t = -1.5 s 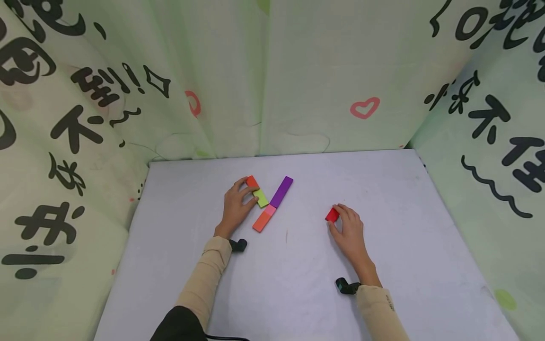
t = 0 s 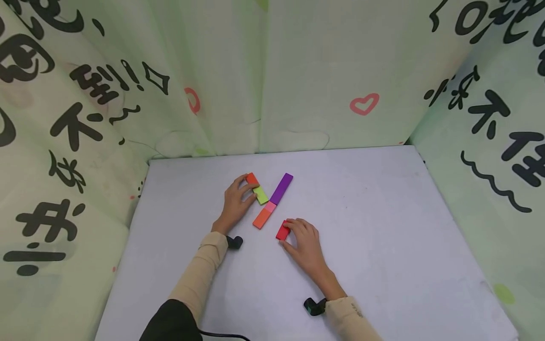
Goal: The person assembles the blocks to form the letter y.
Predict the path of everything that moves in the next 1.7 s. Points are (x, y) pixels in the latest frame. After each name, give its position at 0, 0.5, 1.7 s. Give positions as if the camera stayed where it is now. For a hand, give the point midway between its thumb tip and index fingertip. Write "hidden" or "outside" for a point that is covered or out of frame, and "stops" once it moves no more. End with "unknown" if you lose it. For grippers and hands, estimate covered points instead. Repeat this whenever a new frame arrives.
red rectangular block: (284, 231) (267, 240) (249, 236)
right hand: (289, 231) (274, 242) (256, 238)

